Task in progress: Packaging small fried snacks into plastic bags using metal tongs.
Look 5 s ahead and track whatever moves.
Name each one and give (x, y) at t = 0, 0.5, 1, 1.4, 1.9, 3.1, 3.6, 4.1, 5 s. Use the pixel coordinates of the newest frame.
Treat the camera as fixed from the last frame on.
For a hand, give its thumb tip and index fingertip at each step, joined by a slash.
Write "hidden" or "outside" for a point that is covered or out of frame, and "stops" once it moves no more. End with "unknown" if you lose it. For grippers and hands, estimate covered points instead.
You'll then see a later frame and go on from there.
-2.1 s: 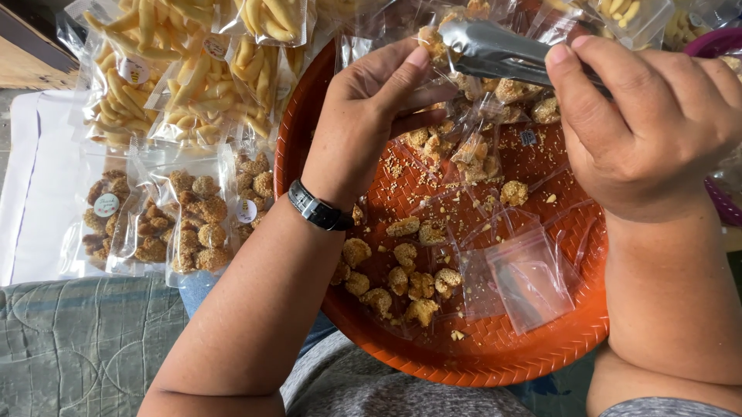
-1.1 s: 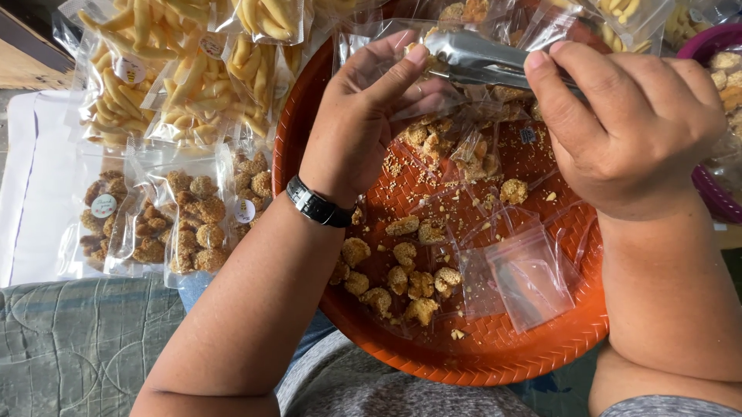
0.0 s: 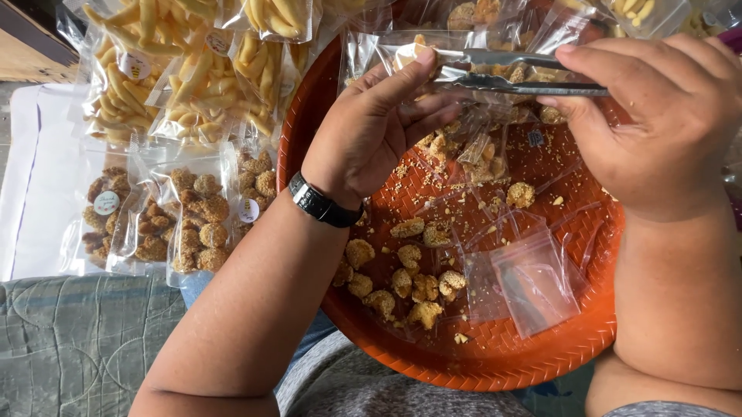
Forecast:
metal tongs: (531, 73) (602, 53) (525, 198) (499, 198) (431, 219) (485, 170) (440, 198) (480, 178) (591, 59)
small clear plastic bag: (406, 64) (411, 58) (399, 47) (388, 41) (386, 43) (387, 44) (387, 44) (387, 43) (418, 51)
golden fried snack piece: (415, 52) (397, 44) (389, 32) (377, 31) (381, 34) (380, 33) (377, 32) (384, 34) (408, 52)
sesame-coated fried snack: hidden hidden hidden hidden hidden (367, 189) (367, 189) (383, 189) (490, 36)
left hand: (427, 71)/(427, 71) (411, 55)/(432, 52) (378, 38)/(416, 12) (364, 34)/(403, 4) (367, 31)/(401, 11) (366, 35)/(387, 3) (362, 32)/(391, 3) (373, 37)/(395, 5) (408, 50)/(439, 17)
right hand: (555, 75)/(563, 55) (586, 79)/(624, 30) (550, 213)/(523, 167) (499, 207)/(475, 175) (436, 218)/(417, 205) (496, 182)/(477, 134) (453, 192)/(433, 182) (494, 180)/(481, 157) (592, 94)/(631, 43)

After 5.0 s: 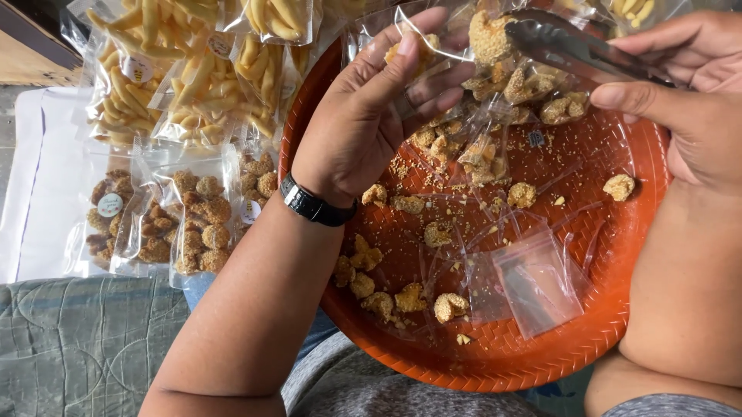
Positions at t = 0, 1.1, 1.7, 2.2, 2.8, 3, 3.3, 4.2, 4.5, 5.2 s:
metal tongs: (591, 58) (557, 53) (521, 58) (547, 52) (543, 87) (539, 89) (548, 73) (502, 84) (516, 130) (521, 118)
small clear plastic bag: (417, 52) (431, 61) (436, 68) (433, 77) (429, 95) (430, 101) (416, 97) (466, 120) (485, 141) (480, 135)
golden fried snack piece: (408, 53) (428, 71) (428, 82) (420, 94) (421, 122) (421, 128) (411, 111) hidden hidden hidden
sesame-coated fried snack: (490, 36) (471, 31) (443, 44) (438, 50) (412, 75) (408, 80) hidden hidden hidden hidden
left hand: (407, 52)/(438, 18) (390, 36)/outside (391, 38)/outside (411, 50)/(447, 22) (439, 69)/(466, 45) (439, 71)/(475, 47) (406, 43)/(453, 36) (453, 87)/(457, 92) (473, 130)/(478, 113) (486, 115)/(488, 110)
right hand: (593, 94)/(631, 42) (561, 93)/(581, 50) (537, 96)/(544, 70) (550, 90)/(571, 50) (532, 113)/(556, 70) (528, 115)/(550, 74) (538, 112)/(570, 57) (518, 140)/(518, 85) (548, 160)/(529, 108) (544, 167)/(535, 99)

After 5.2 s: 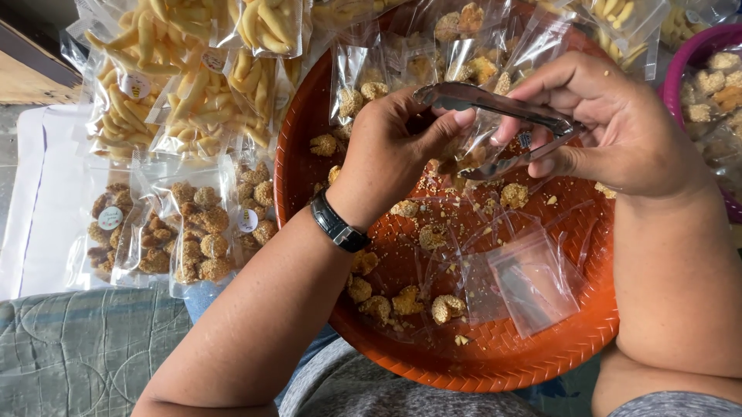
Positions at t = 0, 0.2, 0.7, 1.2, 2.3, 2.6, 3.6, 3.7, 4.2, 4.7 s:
metal tongs: (504, 122) (506, 119) (515, 105) (515, 83) (720, 39) (719, 39) (695, 41) stops
small clear plastic bag: (466, 139) (468, 139) (477, 139) (486, 142) (549, 117) (545, 121) (531, 133) stops
stack of empty zip bags: (527, 281) (527, 281) (527, 281) (527, 281) (527, 281) (527, 281) (527, 281) (527, 281) (566, 310) (573, 316)
left hand: (470, 120)/(473, 114) (469, 117)/(459, 124) (465, 106)/(472, 118) (494, 186)/(486, 132) (504, 112)/(553, 72) (569, 180)/(570, 169) (594, 308)/(572, 312) (588, 309)/(586, 305) (564, 321)/(561, 306) (572, 325)/(621, 288)
right hand: (529, 168)/(517, 103) (528, 167)/(520, 101) (542, 152)/(531, 87) (535, 139)/(532, 77) outside outside outside outside outside outside

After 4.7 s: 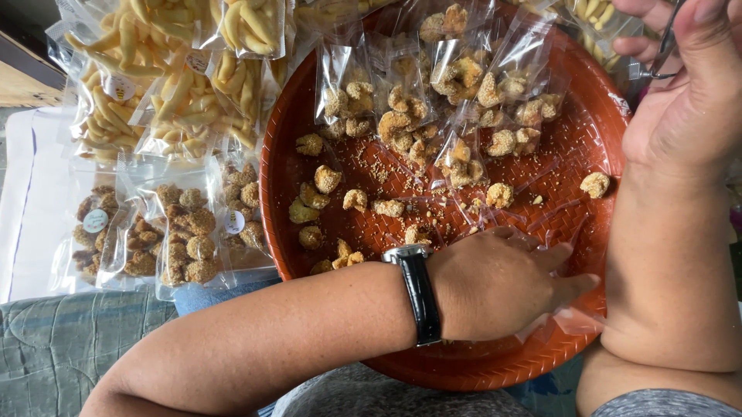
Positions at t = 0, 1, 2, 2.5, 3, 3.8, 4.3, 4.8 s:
metal tongs: (664, 41) (649, 49) (651, 56) (654, 53) (658, 56) (654, 58) (648, 54) (633, 57)
small clear plastic bag: hidden hidden hidden hidden hidden (527, 265) (516, 116) (491, 73)
stack of empty zip bags: (556, 313) (507, 283) (541, 299) (557, 232) (524, 273) (527, 288) (517, 265) (517, 265)
left hand: (555, 322)/(603, 285) (493, 183)/(522, 150) (488, 299)/(510, 271) (512, 237)/(535, 198) (488, 305)/(544, 227) (489, 258)/(503, 260) (476, 131)/(473, 117) (443, 94)/(429, 98)
right hand: outside (669, 0)/outside (668, 8)/outside (673, 6)/outside (670, 7)/(654, 21) (671, 8)/(676, 5) (668, 7)/outside (647, 84)/(616, 3)

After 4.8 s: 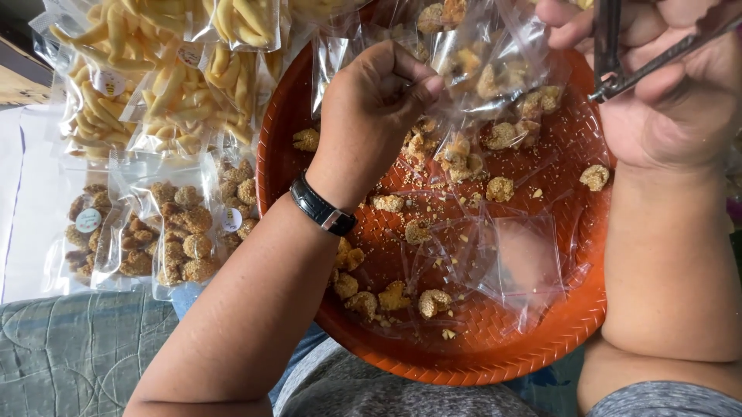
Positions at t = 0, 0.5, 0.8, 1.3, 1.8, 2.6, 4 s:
metal tongs: (638, 46) (594, 31) (562, 36) (563, 40) (578, 38) (575, 196) (629, 138)
small clear plastic bag: (493, 64) (489, 65) (481, 70) (482, 76) (483, 65) (483, 69) (487, 118)
round sesame snack: (500, 189) (500, 189) (500, 189) (500, 189) (500, 189) (500, 189) (516, 114)
left hand: (442, 86)/(429, 90) (438, 88)/(427, 83) (434, 83)/(429, 72) (453, 93)/(449, 95) (447, 77)/(434, 99) (449, 74)/(425, 104) (485, 140)/(485, 113)
right hand: (653, 74)/outside (582, 85)/(567, 33) (559, 92)/(544, 12) (554, 101)/(546, 24) (584, 99)/(588, 37) (583, 226)/(596, 181) (622, 175)/(664, 118)

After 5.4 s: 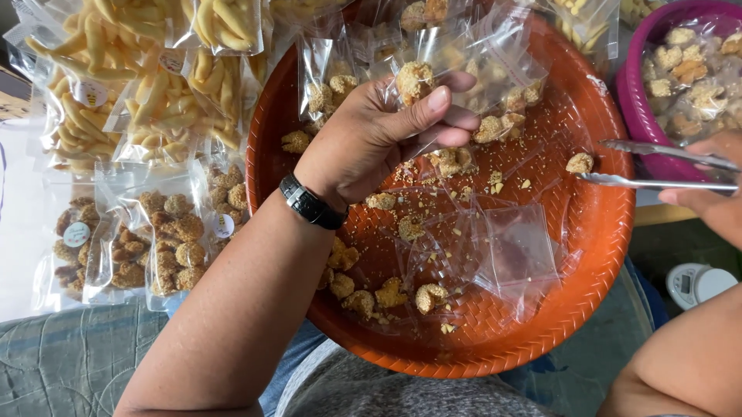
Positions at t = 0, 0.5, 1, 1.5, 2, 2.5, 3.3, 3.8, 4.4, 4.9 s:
metal tongs: (667, 166) (650, 138) (627, 99) (581, 107) (555, 110) (533, 116) (529, 103) (557, 70) (468, 189) (472, 191)
small clear plastic bag: (446, 98) (449, 104) (461, 117) (463, 128) (455, 122) (445, 123) (442, 108) (422, 80) (394, 53) (381, 45)
round sesame snack: (415, 81) (419, 88) (431, 103) (429, 111) hidden hidden hidden (385, 61) (354, 36) (349, 40)
round sesame snack: (580, 163) (557, 142) (517, 106) (458, 138) (431, 129) (416, 134) (414, 124) (402, 92) (390, 58) (388, 53)
left hand: (438, 110)/(461, 96) (445, 116)/(463, 111) (456, 129)/(486, 112) (458, 125)/(412, 138) (424, 72)/(475, 94) (426, 72)/(443, 92) (420, 77)/(449, 82) (411, 70)/(414, 70) (372, 50)/(386, 43) (387, 57)/(381, 21)

